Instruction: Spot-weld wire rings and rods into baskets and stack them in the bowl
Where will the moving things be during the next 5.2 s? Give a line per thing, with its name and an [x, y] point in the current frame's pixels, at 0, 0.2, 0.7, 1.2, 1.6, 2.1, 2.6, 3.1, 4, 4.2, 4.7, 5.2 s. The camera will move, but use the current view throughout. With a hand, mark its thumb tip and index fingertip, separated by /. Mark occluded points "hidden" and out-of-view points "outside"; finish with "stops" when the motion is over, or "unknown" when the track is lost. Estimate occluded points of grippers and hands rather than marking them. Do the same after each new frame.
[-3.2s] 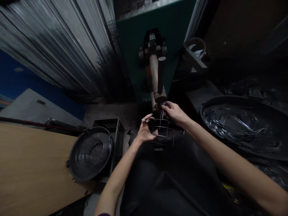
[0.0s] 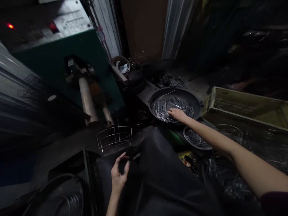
round wire basket: [115, 140] [115, 140] [115, 140] [115, 140] [115, 140] [117, 140] [114, 143] [114, 142] [147, 175] [140, 171] [143, 175] [138, 180]
U-shaped wire rod: [118, 127] [118, 127] [118, 127] [118, 127] [118, 127] [118, 132] [119, 134] [119, 134] [132, 128] [127, 133] [127, 143] [126, 136]
U-shaped wire rod: hidden [170, 105] [188, 80] [145, 126] [122, 120] [117, 122] [112, 133] [112, 135] [131, 132] [125, 136] [129, 145] [122, 143]
left hand: [127, 163]/[124, 155] [130, 163]/[129, 155] [142, 152]/[145, 146] [146, 142]/[153, 141] [129, 141]/[135, 142] [109, 142]/[95, 132] [104, 145]/[90, 139] [103, 143]/[88, 137] [115, 167]/[100, 153] [118, 165]/[125, 154] [128, 160]/[136, 154] [123, 148]/[131, 147]
right hand: [171, 113]/[168, 113] [172, 106]/[171, 106] [186, 82]/[183, 86] [138, 100]/[146, 102] [122, 135]/[125, 136] [111, 116]/[113, 118] [102, 119]/[107, 120] [102, 119]/[106, 119] [142, 135]/[138, 135] [129, 135]/[126, 135] [127, 137]/[122, 138] [130, 161]/[129, 160]

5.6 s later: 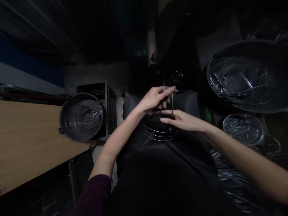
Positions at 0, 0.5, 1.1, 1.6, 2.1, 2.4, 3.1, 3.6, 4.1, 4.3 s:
round wire basket: [161, 127] [164, 121] [163, 79] [158, 75] [157, 75] [156, 78] [157, 84] [158, 88] [168, 81] [181, 93]
U-shaped wire rod: [164, 84] [173, 85] [163, 59] [155, 61] [152, 67] [153, 68] [162, 60] [169, 55] [191, 62] [193, 66]
U-shaped wire rod: [172, 100] [177, 87] [178, 37] [164, 65] [162, 68] [160, 66] [169, 63] [177, 61] [190, 68] [195, 70]
left hand: [171, 86]/[174, 91] [156, 122]/[160, 109] [151, 84]/[143, 64] [147, 78]/[138, 55] [147, 75]/[137, 51] [144, 77]/[134, 61] unknown
right hand: [163, 117]/[159, 115] [164, 104]/[166, 103] [161, 46]/[167, 50] [154, 44]/[163, 46] [161, 33]/[167, 40] [160, 32]/[166, 37] unknown

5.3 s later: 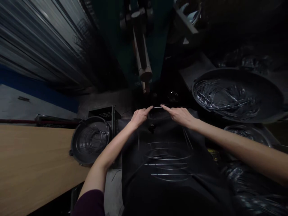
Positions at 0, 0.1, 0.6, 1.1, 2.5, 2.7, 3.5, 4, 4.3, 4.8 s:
round wire basket: [167, 163] [165, 162] [164, 155] [166, 151] [165, 149] [161, 147] [145, 126] [147, 115] [142, 111] [138, 111]
U-shaped wire rod: [156, 107] [154, 103] [148, 95] [148, 93] [150, 92] [153, 94] [165, 85] [165, 100] [157, 95] [154, 98]
U-shaped wire rod: [158, 108] [156, 104] [150, 95] [150, 93] [151, 92] [155, 95] [167, 87] [169, 103] [161, 98] [158, 103]
left hand: [146, 113]/[152, 106] [145, 109]/[150, 103] [141, 99]/[144, 96] [141, 96]/[143, 95] [141, 96]/[141, 99] [141, 96]/[141, 98] [129, 120]/[133, 124] [131, 109]/[138, 110] [128, 109]/[134, 110] [126, 110]/[132, 111]
right hand: [172, 113]/[162, 105] [170, 109]/[159, 101] [162, 99]/[154, 93] [162, 96]/[154, 92] [158, 93]/[160, 96] [167, 99]/[170, 105] [229, 127]/[227, 126] unknown

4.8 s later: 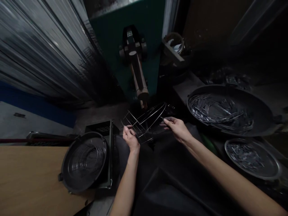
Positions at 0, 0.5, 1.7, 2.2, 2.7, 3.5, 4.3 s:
round wire basket: [137, 127] [131, 126] [132, 126] [134, 132] [142, 139] [136, 130] [131, 128]
U-shaped wire rod: [153, 113] [146, 112] [138, 110] [147, 117] [148, 110] [148, 113] [145, 113]
U-shaped wire rod: [157, 119] [149, 117] [145, 116] [151, 120] [151, 111] [151, 117] [148, 118]
short metal rod: [162, 119] [148, 112] [147, 108] hidden hidden hidden hidden
left hand: [125, 126]/[131, 127] [119, 124]/[127, 125] [116, 120]/[123, 122] [121, 130]/[128, 132] [122, 136]/[130, 134] [123, 127]/[127, 129] [118, 128]/[123, 129]
right hand: [161, 120]/[165, 120] [148, 114]/[152, 114] [154, 115]/[156, 115] [143, 129]/[141, 128] [152, 142]/[149, 143] [240, 153]/[251, 160] [149, 115]/[152, 116]

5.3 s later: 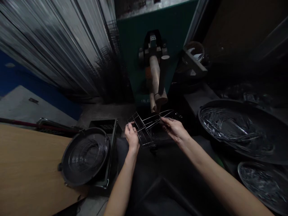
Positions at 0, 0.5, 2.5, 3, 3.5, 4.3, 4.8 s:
round wire basket: hidden hidden [90, 159] [116, 136] [170, 155] stops

